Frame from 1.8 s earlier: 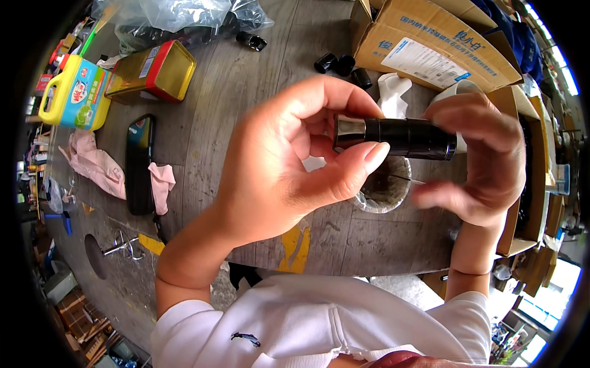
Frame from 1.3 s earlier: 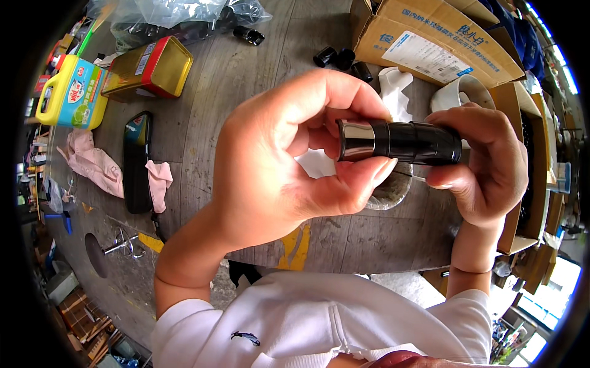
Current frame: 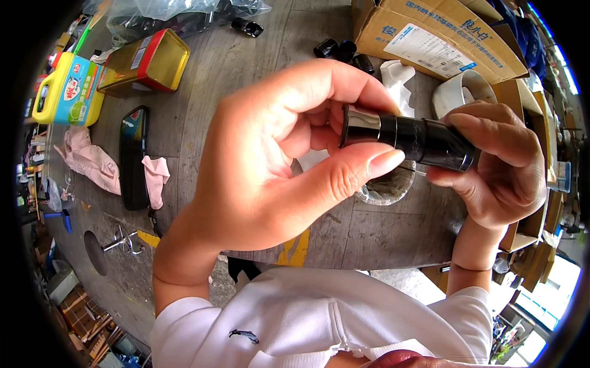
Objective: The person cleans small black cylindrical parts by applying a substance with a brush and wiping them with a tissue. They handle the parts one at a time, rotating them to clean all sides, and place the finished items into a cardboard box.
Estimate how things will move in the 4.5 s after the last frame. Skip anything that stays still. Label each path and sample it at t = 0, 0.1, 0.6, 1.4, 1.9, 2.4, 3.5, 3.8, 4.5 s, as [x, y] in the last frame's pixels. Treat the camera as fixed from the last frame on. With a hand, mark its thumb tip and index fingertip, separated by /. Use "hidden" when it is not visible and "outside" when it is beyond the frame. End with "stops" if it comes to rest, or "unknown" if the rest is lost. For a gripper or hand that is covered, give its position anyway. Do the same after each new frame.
black cylindrical assembly with chrome tip: [408, 138] [411, 143] [397, 128] [418, 188] [433, 153] [402, 148] [395, 147] [538, 167] [509, 200]
left hand: [406, 162]/[381, 93] [404, 181]/[391, 98] [414, 210]/[377, 38] [405, 243]/[450, 145] [402, 212]/[440, 123] [371, 175]/[416, 86] [355, 187]/[385, 89] [381, 226]/[403, 127] [380, 197]/[368, 163]
right hand: [426, 201]/[464, 120] [423, 205]/[460, 123] [408, 172]/[430, 168] [416, 238]/[421, 142] [422, 206]/[448, 110] [424, 198]/[463, 94] [432, 166]/[449, 142] [535, 199]/[552, 192] [514, 208]/[518, 208]

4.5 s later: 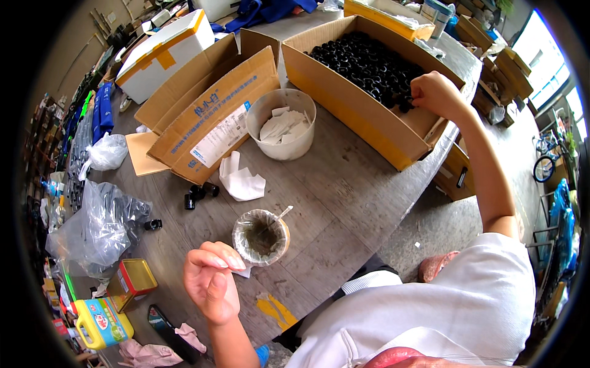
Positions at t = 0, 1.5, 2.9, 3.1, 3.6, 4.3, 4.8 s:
black tube with chrome tip: [153, 224] [153, 224] [171, 234] [177, 233] [180, 233] [187, 229] [211, 233]
thin metal applicator stick: [281, 215] [281, 215] [270, 215] [268, 213] [273, 210] [273, 206] [283, 237]
left hand: [222, 279]/[219, 265] [201, 209]/[184, 192] [158, 228]/[159, 215] [170, 233]/[172, 217] [178, 239]/[184, 222] [182, 239]/[189, 223] [220, 239]/[217, 228]
right hand: [417, 103]/[419, 98] [266, 162]/[271, 160] [284, 207]/[277, 203] [283, 202]/[272, 200] [280, 202]/[277, 196] [281, 200]/[277, 194] [298, 231]/[277, 225]

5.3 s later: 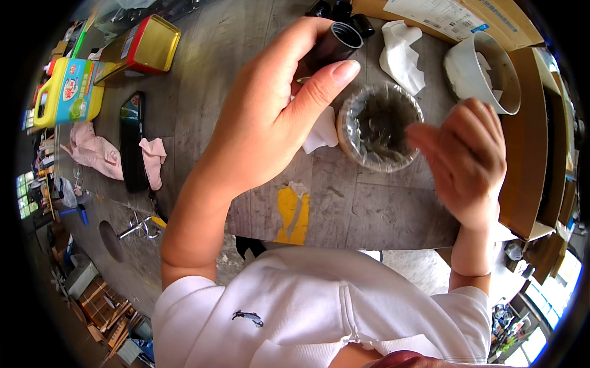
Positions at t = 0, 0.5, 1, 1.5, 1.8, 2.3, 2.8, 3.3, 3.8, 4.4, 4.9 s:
black tube with chrome tip: [336, 46] [344, 97] [322, 82] [354, 117] [353, 116] [353, 113] [359, 115] [294, 54] [307, 28] [331, 25] [361, 51]
thin metal applicator stick: [404, 139] [413, 136] [411, 119] [407, 155] [397, 131] [393, 150] [413, 165] [426, 133] [441, 127] [432, 118] [452, 104]
left hand: [347, 64]/[352, 43] [365, 163]/[345, 93] [354, 161]/[323, 87] [346, 163]/[346, 112] [347, 161]/[346, 112] [349, 161]/[349, 112] [353, 162]/[353, 112] [325, 90]/[324, 54] [323, 40]/[325, 16] [324, 43]/[343, 32] [349, 66]/[368, 59]
right hand: [427, 147]/[434, 132] [430, 141]/[440, 131] [429, 139]/[437, 125] [425, 171]/[435, 149] [415, 148]/[422, 129] [416, 172]/[419, 146] [435, 189]/[442, 164] [446, 149]/[455, 133] [456, 135]/[469, 129] [447, 119]/[446, 113] [469, 116]/[464, 113]

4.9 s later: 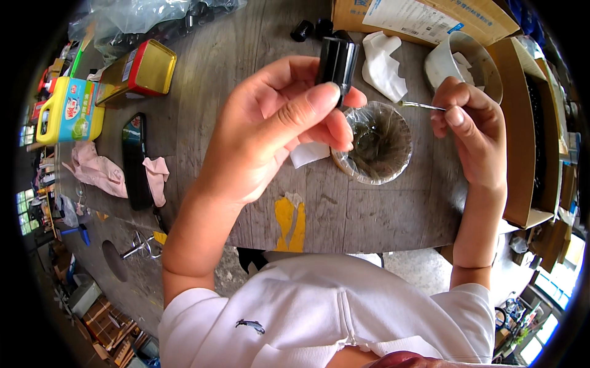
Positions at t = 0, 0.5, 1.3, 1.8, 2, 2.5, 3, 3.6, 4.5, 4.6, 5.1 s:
black tube with chrome tip: [336, 70] [370, 105] [375, 117] [378, 115] [374, 113] [362, 127] [365, 121] [358, 119] [352, 114] [346, 108] [325, 76]
thin metal applicator stick: [430, 107] [445, 122] [429, 111] [427, 117] [422, 121] [411, 132] [416, 125] [410, 127] [411, 123] [413, 118] [405, 148]
left hand: [326, 84]/[347, 75] [351, 113]/[376, 111] [345, 111]/[385, 131] [366, 129]/[377, 120] [375, 142]/[364, 112] [366, 156]/[340, 124] [372, 145]/[349, 113] [365, 146]/[341, 106] [333, 123]/[327, 102] [341, 122]/[323, 91] [272, 54]/[320, 78]
right hand: [446, 115]/[443, 114] [451, 137]/[460, 122] [438, 127]/[447, 119] [439, 135]/[446, 123] [437, 137]/[443, 127] [424, 145]/[430, 138] [432, 139]/[433, 134] [429, 138]/[431, 136] [428, 141]/[434, 141] [432, 141]/[438, 139] [429, 156]/[433, 142]

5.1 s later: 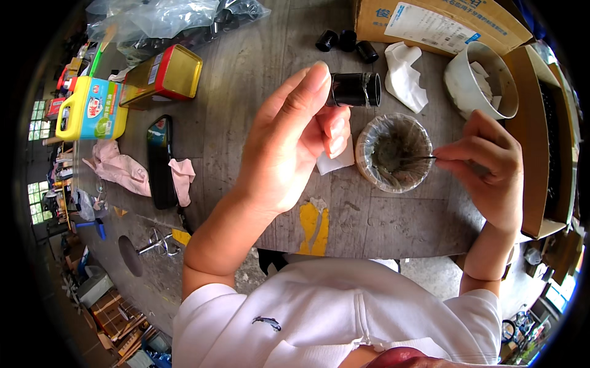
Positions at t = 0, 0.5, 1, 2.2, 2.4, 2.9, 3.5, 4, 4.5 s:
black tube with chrome tip: [350, 90] [280, 36] [239, 36] [332, 91] [332, 92] [330, 93] [331, 97] [324, 98] [325, 90]
short black cylindrical sleeve: [327, 40] hidden hidden [400, 85] [400, 89] [392, 98] [389, 104] [391, 102] [393, 89]
left hand: [300, 68]/[346, 91] [230, 40]/[268, 55] [204, 40]/[241, 52] [317, 99]/[330, 70] [326, 103]/[333, 75] [339, 110]/[337, 76] [313, 93]/[338, 87] [347, 116]/[334, 70] [301, 85]/[310, 64]
right hand: [447, 165]/[450, 152] [483, 120]/[492, 110] [339, 39]/[330, 29] [428, 137]/[428, 78] [409, 136]/[412, 73] [387, 157]/[401, 71] [392, 137]/[404, 86] [378, 151]/[410, 88] [386, 149]/[404, 58]

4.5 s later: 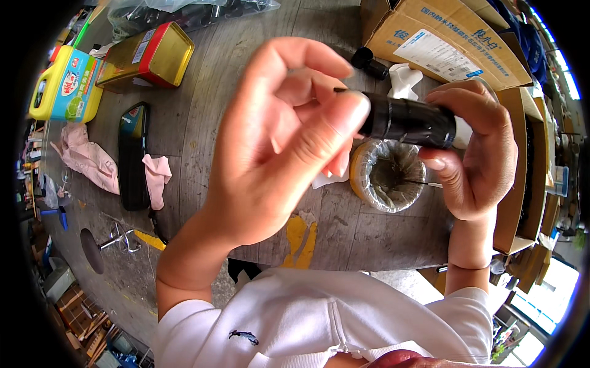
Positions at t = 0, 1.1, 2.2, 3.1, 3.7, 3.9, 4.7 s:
black tube with chrome tip: [373, 114] [384, 120] [386, 100] [378, 111] [413, 145] [419, 161] [412, 158]
short black cylindrical sleeve: [430, 125] [436, 141] [432, 141] [387, 163] [396, 209] [400, 214] [401, 202]
left hand: [360, 106]/[352, 79] [378, 150]/[367, 126] [373, 155]/[367, 109] [393, 180]/[374, 53] [385, 264]/[425, 76] [383, 257]/[428, 94] [389, 212]/[426, 113]
right hand: [410, 179]/[439, 96] [443, 183]/[433, 123] [397, 172]/[439, 121] [409, 167]/[418, 170] [505, 177]/[453, 119] [461, 189]/[439, 155] [455, 180]/[431, 158]

